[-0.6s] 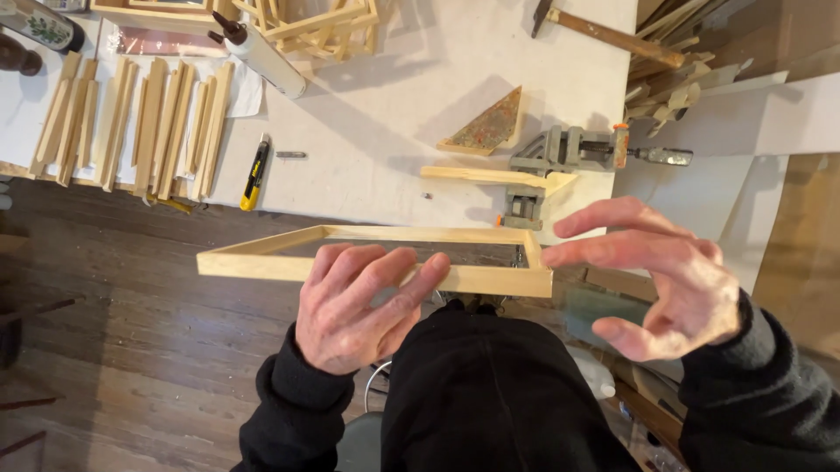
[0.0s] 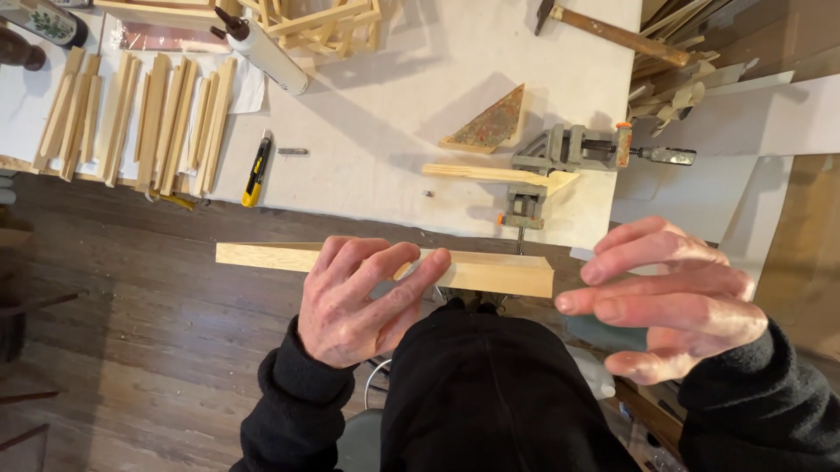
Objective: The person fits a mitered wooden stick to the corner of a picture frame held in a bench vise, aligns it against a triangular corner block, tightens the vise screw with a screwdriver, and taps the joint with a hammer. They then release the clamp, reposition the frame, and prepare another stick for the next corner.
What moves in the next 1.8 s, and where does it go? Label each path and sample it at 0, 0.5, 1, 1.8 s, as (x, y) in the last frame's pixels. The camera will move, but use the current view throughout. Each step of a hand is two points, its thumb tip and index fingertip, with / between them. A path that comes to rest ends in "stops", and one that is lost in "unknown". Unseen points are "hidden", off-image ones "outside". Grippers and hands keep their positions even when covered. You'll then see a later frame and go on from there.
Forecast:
light wooden picture frame: (383, 266) (386, 270) (384, 266) (365, 254)
left hand: (413, 287)/(444, 255) (409, 286)/(443, 254) (403, 281)/(437, 250) (385, 253)/(411, 221)
right hand: (606, 355)/(607, 295) (602, 363)/(583, 266) (597, 354)/(620, 266) (591, 267)/(590, 178)

